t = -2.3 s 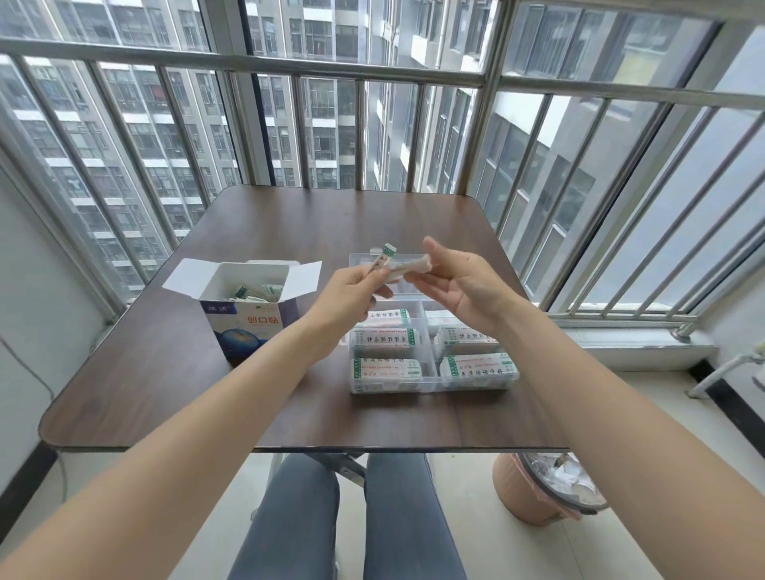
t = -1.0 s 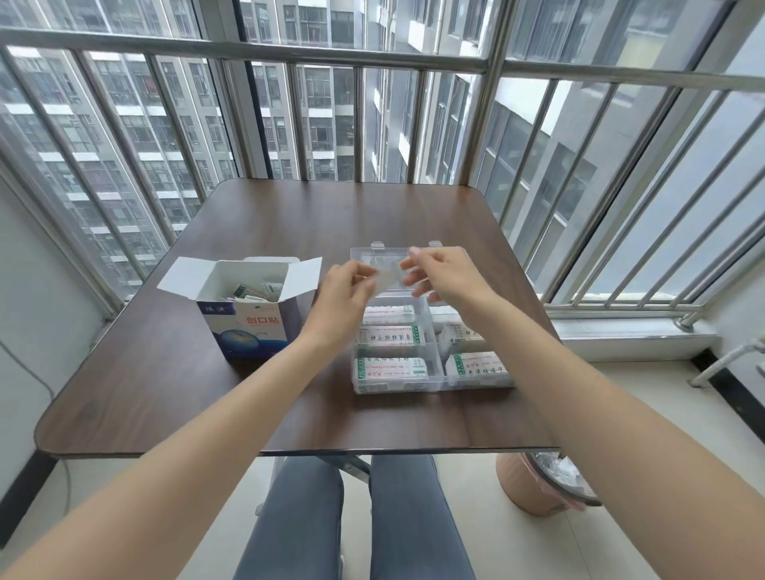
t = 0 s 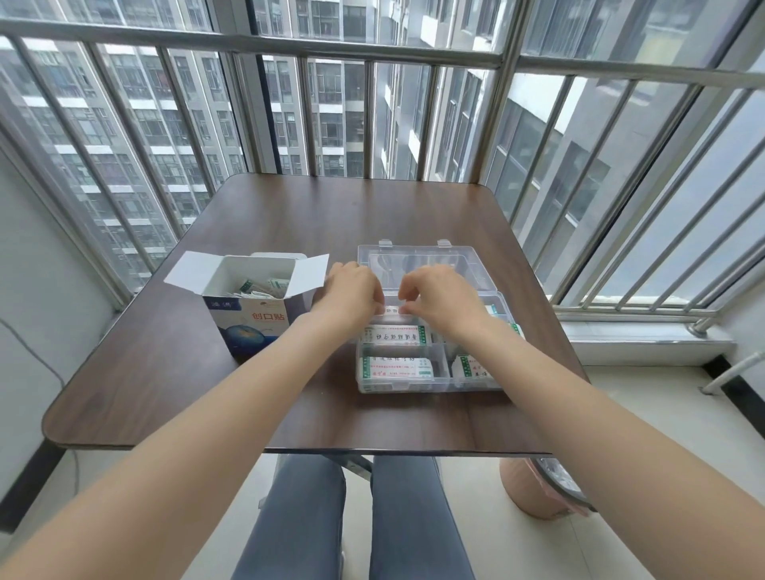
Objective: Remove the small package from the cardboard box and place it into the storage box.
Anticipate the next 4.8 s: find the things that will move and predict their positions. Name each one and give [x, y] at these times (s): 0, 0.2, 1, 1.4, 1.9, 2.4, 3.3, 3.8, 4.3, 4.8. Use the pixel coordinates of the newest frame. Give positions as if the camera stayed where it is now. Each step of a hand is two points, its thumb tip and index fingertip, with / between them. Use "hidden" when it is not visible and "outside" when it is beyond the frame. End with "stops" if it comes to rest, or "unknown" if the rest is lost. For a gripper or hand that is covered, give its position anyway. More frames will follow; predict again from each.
blue and white cardboard box: [252, 307] [252, 307] [260, 311] [270, 324] [294, 324] [302, 301] [285, 330] [279, 335] [271, 329] [271, 329]
small wrapped bandage packet: hidden hidden hidden hidden hidden hidden [267, 333] [269, 282] [359, 250] [471, 276]
small wrapped bandage packet: hidden hidden hidden hidden hidden hidden [280, 323] [282, 276] [367, 246] [465, 271]
left hand: [383, 299]/[385, 295] [390, 296]/[385, 291] [248, 337]/[240, 239] [250, 360]/[236, 274] [283, 368]/[266, 291] [293, 344]/[262, 276] [292, 357]/[269, 275] [263, 345]/[253, 268] [356, 256]/[372, 270] [459, 265]/[474, 259]
right hand: [401, 302]/[399, 294] [401, 303]/[403, 300] [299, 282]/[298, 268] [303, 307]/[301, 293] [309, 353]/[281, 347] [299, 337]/[287, 328] [281, 294]/[280, 286] [299, 249]/[292, 238] [374, 243]/[375, 225] [470, 265]/[470, 248]

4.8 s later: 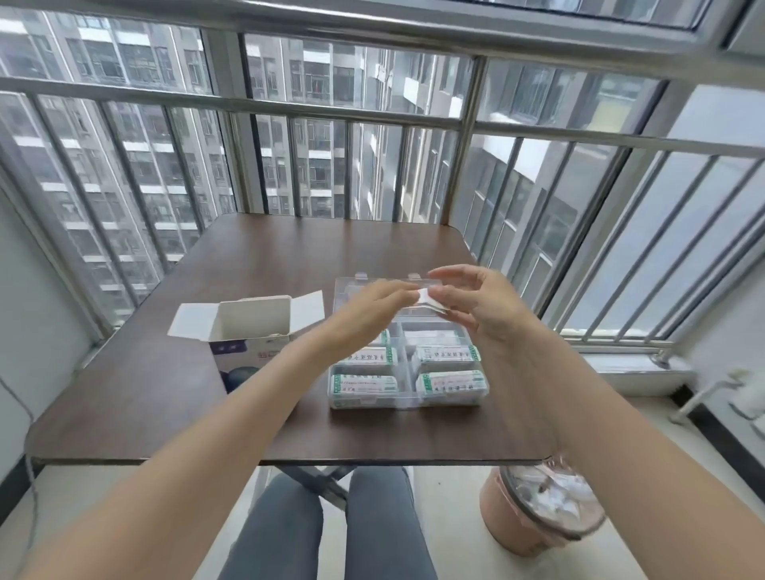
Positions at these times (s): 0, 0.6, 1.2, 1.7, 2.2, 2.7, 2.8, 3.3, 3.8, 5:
small wrapped bandage packet: [426, 299] [443, 299] [444, 305] [438, 312] [434, 322] [433, 330] [432, 330] [445, 333] stops
small wrapped bandage packet: [423, 297] [437, 291] [428, 287] [416, 297] [417, 309] [422, 323] [422, 318] [419, 291] [444, 309] [438, 350]
left hand: [417, 291]/[431, 287] [426, 289]/[422, 298] [419, 301]/[416, 294] [407, 311]/[406, 305] [402, 317]/[405, 314] [399, 309]/[409, 311] [401, 306]/[409, 308] [401, 294]/[406, 297] [436, 302]/[435, 305] [437, 333]/[432, 327]
right hand: [426, 291]/[427, 277] [455, 305]/[458, 290] [459, 308]/[458, 298] [450, 312]/[453, 302] [449, 321]/[448, 316] [454, 326]/[445, 325] [449, 326]/[443, 325] [454, 304]/[449, 307] [455, 312]/[451, 305] [450, 350]/[451, 342]

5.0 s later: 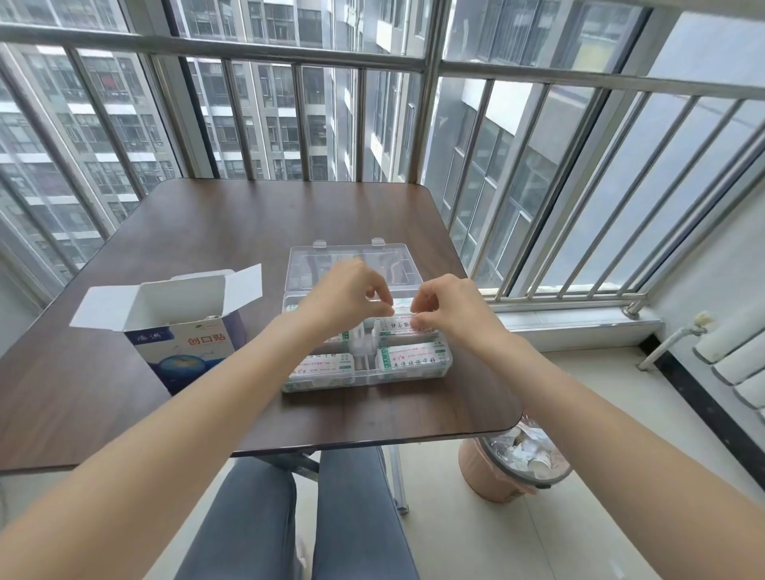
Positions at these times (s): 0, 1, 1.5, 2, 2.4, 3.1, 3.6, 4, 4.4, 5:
small wrapped bandage packet: [398, 323] [413, 325] [416, 325] [417, 325] [420, 325] [420, 327] [406, 327] [408, 327] [407, 328] [402, 334]
left hand: [395, 305]/[391, 298] [406, 326]/[401, 314] [414, 326]/[405, 316] [422, 323]/[415, 315] [422, 321]/[413, 314] [419, 324]/[411, 317] [388, 323]/[366, 316] [392, 322]/[369, 325] [389, 323]/[367, 322] [329, 265]/[323, 266]
right hand: [411, 321]/[412, 313] [440, 319]/[441, 322] [437, 319]/[441, 320] [438, 325]/[436, 317] [449, 315]/[436, 312] [429, 320]/[428, 319] [419, 320]/[426, 316] [421, 322]/[417, 314] [415, 324]/[418, 321] [364, 267]/[351, 264]

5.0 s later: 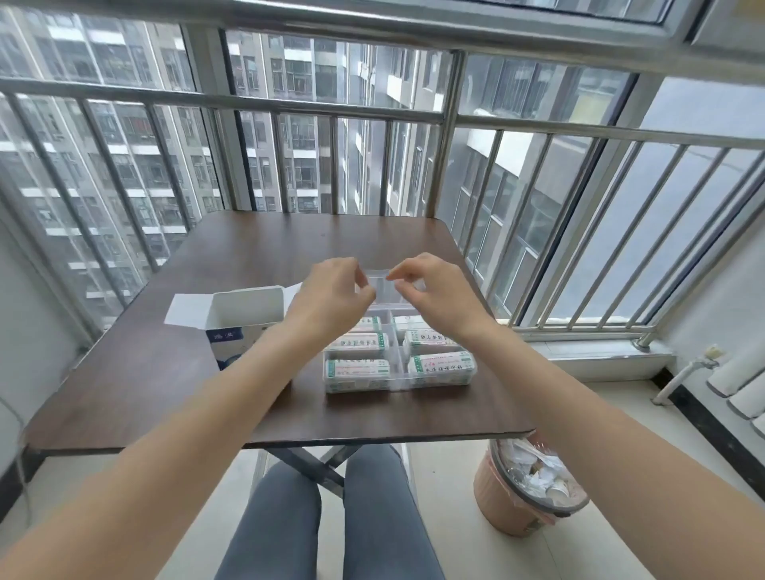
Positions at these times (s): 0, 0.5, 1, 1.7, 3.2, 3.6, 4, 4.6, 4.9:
blue and white cardboard box: [247, 330] [243, 340] [253, 312] [262, 325] stops
bunch of wrapped bandage packets: hidden hidden hidden [257, 297] [384, 309] [406, 325] [400, 301] [395, 295] [395, 291]
left hand: [370, 278]/[363, 280] [228, 349]/[228, 282] [234, 362]/[231, 292] [261, 344]/[244, 281] [399, 323]/[396, 325] [405, 329]/[409, 320] [404, 322]/[399, 297] [406, 319]/[398, 295] [397, 316]/[394, 289]
right hand: [398, 280]/[386, 279] [284, 308]/[278, 302] [268, 308]/[271, 307] [274, 280]/[274, 282] [393, 309]/[397, 298] [426, 325]/[429, 310] [425, 316]/[425, 299] [420, 302]/[425, 294] [409, 302]/[424, 301]

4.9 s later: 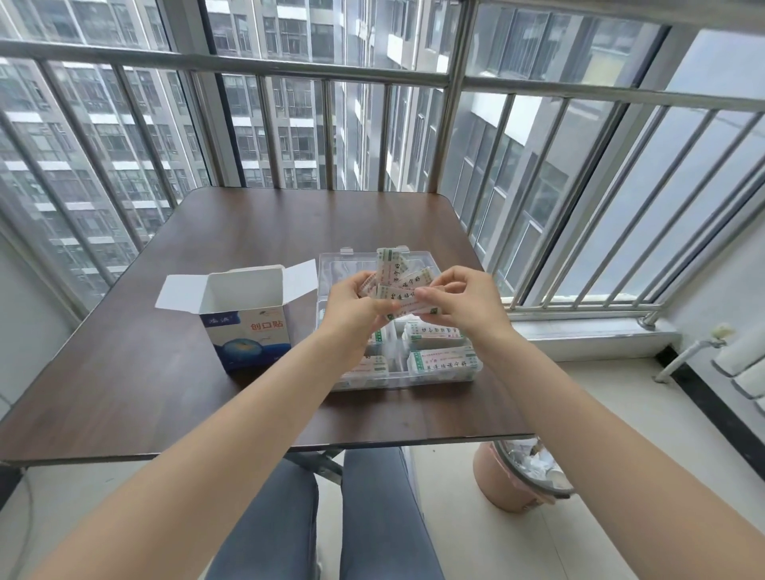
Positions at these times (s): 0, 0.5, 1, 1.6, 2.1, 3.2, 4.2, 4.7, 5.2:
bunch of wrapped bandage packets: [398, 282] [389, 288] [394, 281] [407, 272] [408, 279] [372, 255] [350, 265] [355, 277] [362, 283]
small wrapped bandage packet: hidden hidden hidden hidden hidden [410, 286] [354, 307] [364, 312] [364, 312]
left hand: [401, 310]/[398, 280] [387, 296]/[380, 280] [390, 287]/[383, 270] [399, 283]/[395, 256] [400, 276]/[402, 266] [341, 269]/[355, 266] [336, 267]/[333, 280] [332, 288]/[338, 291] [327, 299]/[344, 290]
right hand: [414, 294]/[430, 293] [404, 311]/[416, 287] [408, 302]/[422, 287] [426, 307]/[435, 282] [423, 297]/[432, 288] [419, 276]/[426, 270] [348, 300]/[353, 299] [369, 299]/[365, 300] [382, 298]/[376, 295]

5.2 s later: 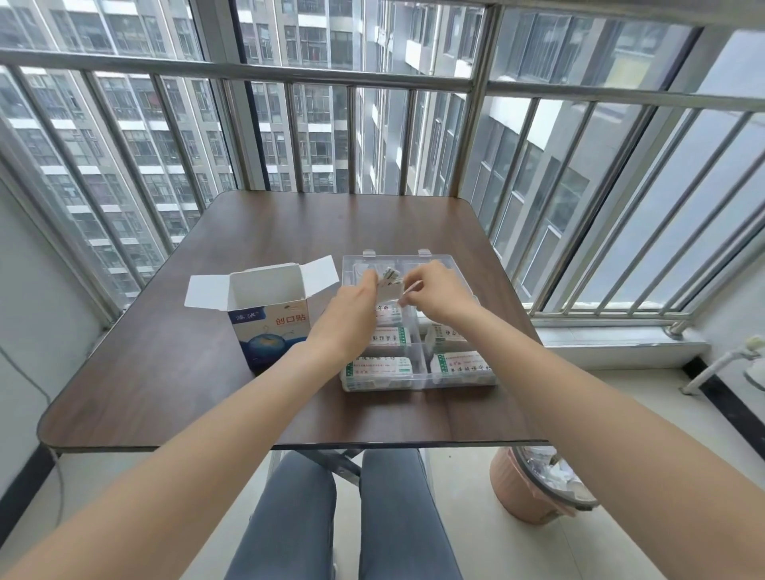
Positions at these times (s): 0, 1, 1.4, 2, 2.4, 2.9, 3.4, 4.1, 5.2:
bunch of wrapped bandage packets: [387, 285] [394, 276] [408, 257] [396, 261] [386, 269] [389, 277] [390, 288] [387, 305] [390, 314]
left hand: [353, 300]/[370, 292] [372, 283]/[377, 289] [404, 264]/[402, 271] [373, 279]/[388, 275] [360, 292]/[374, 283] [396, 283]/[390, 284] [393, 281]/[393, 283] [366, 299]/[370, 294] [373, 298]/[370, 291]
right hand: [406, 300]/[400, 297] [409, 286]/[412, 289] [436, 277]/[441, 275] [403, 300]/[404, 294] [384, 304]/[387, 303] [401, 283]/[399, 268] [399, 283]/[399, 272] [387, 299]/[388, 301] [387, 301]/[392, 301]

